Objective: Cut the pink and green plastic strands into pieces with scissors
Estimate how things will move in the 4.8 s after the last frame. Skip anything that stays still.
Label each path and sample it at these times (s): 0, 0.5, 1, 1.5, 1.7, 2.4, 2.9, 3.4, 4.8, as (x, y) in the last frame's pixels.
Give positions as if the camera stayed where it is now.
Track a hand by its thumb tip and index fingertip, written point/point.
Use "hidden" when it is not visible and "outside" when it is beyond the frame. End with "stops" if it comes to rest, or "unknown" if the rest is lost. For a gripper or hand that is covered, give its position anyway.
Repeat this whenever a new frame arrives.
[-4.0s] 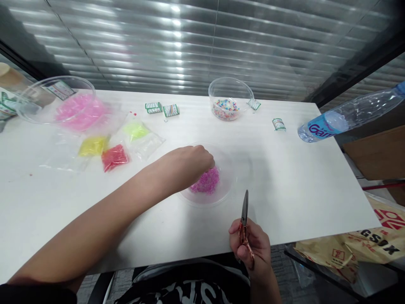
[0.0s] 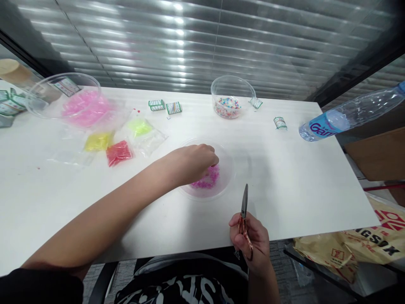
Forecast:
rose-gold scissors: (244, 220) (243, 219) (225, 214) (222, 210) (221, 209) (219, 207) (221, 205) (228, 201) (226, 205)
pink plastic strands: (207, 177) (205, 176) (215, 178) (212, 180) (212, 180) (206, 179) (205, 170) (199, 171) (199, 169)
left hand: (205, 166)/(204, 172) (208, 162)/(207, 170) (210, 175)/(214, 167) (211, 181)/(233, 157) (212, 183)/(236, 160) (207, 179)/(233, 156) (203, 166)/(223, 150) (195, 160)/(205, 165) (197, 163)/(203, 165)
right hand: (234, 236)/(229, 228) (232, 234)/(229, 227) (231, 243)/(218, 231) (227, 236)/(212, 222) (226, 233)/(214, 221) (218, 225)/(215, 223) (222, 224)/(215, 223) (228, 216)/(220, 217) (225, 224)/(218, 222)

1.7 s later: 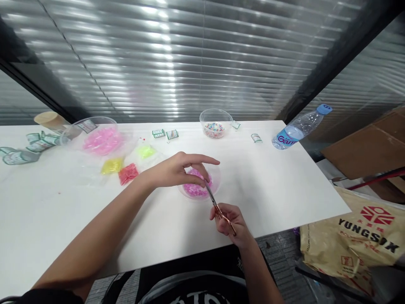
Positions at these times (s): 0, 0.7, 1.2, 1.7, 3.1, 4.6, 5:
pink plastic strands: (206, 182) (202, 183) (200, 177) (197, 180) (196, 176) (200, 185) (199, 183)
left hand: (206, 183)/(221, 165) (202, 182)/(219, 163) (199, 174)/(212, 160) (193, 172)/(201, 175) (194, 172)/(199, 173) (204, 192)/(207, 193) (200, 188)/(206, 190)
right hand: (220, 222)/(212, 221) (215, 219)/(213, 223) (218, 219)/(214, 223) (223, 213)/(217, 217) (221, 218)/(216, 222) (216, 227)/(212, 226) (212, 223)/(212, 226)

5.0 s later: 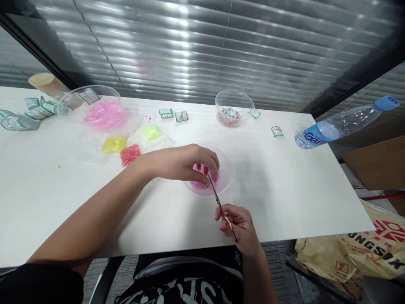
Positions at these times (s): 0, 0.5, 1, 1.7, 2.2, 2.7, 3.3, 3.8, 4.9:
rose-gold scissors: (220, 208) (226, 203) (227, 204) (225, 206) (224, 207) (224, 207) (224, 207) (222, 206) (230, 200)
left hand: (209, 183)/(215, 186) (199, 165)/(202, 172) (200, 164)/(201, 171) (208, 175)/(216, 178) (211, 183)/(219, 186) (211, 183)/(220, 185) (212, 184)/(220, 186) (208, 182)/(216, 184) (188, 172)/(191, 179)
right hand: (217, 223)/(217, 224) (226, 219)/(220, 220) (226, 218)/(219, 219) (224, 226)/(218, 221) (222, 226)/(217, 223) (223, 227)/(217, 223) (223, 226)/(217, 223) (221, 221)/(218, 222) (229, 213)/(220, 213)

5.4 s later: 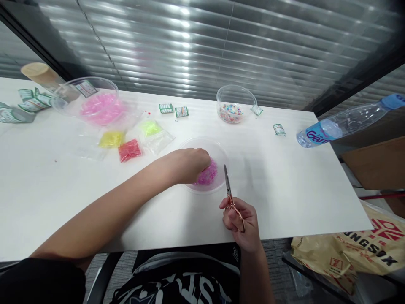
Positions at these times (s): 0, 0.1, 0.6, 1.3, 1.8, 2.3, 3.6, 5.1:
rose-gold scissors: (230, 198) (229, 198) (229, 198) (230, 198) (229, 198) (230, 198) (226, 209) (227, 199)
left hand: (195, 169)/(196, 176) (196, 168)/(198, 174) (205, 165)/(205, 173) (204, 165)/(205, 171) (205, 170)/(207, 174) (209, 174)/(207, 169) (206, 188)/(216, 190) (200, 172)/(214, 165)
right hand: (229, 210)/(220, 211) (229, 210)/(220, 211) (228, 211)/(219, 212) (229, 211)/(220, 211) (229, 211)/(219, 211) (230, 214)/(221, 212) (234, 235)/(218, 224) (227, 214)/(218, 214)

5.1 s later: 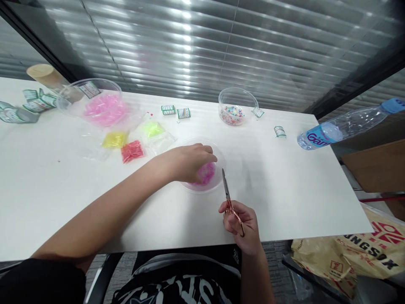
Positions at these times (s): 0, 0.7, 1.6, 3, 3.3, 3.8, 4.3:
pink plastic strands: (206, 173) (207, 175) (207, 177) (206, 180) (207, 183) (202, 176) (202, 176)
left hand: (202, 174)/(215, 166) (204, 164)/(204, 171) (211, 164)/(203, 172) (196, 172)/(203, 178) (199, 179)/(203, 183) (197, 159)/(201, 167) (201, 158)/(195, 165)

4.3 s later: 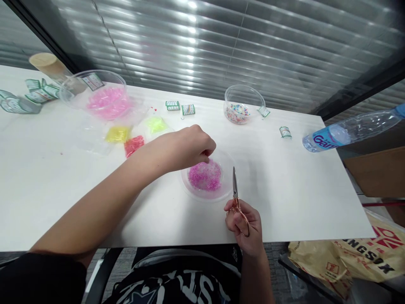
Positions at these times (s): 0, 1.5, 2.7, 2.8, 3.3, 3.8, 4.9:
rose-gold scissors: (236, 198) (236, 199) (236, 200) (236, 201) (234, 203) (227, 205) (225, 203)
pink plastic strands: (205, 175) (211, 174) (210, 152) (211, 152) (210, 157) (217, 169) (215, 169)
left hand: (206, 156)/(199, 163) (194, 166)/(202, 176) (210, 150)/(212, 156) (209, 151)/(213, 157) (209, 158)/(216, 163) (214, 170)/(223, 176) (214, 174)/(222, 181)
right hand: (234, 213)/(224, 212) (234, 213)/(225, 212) (233, 213)/(224, 213) (233, 213)/(225, 213) (232, 217)/(222, 215) (227, 222)/(218, 216) (222, 215)/(218, 218)

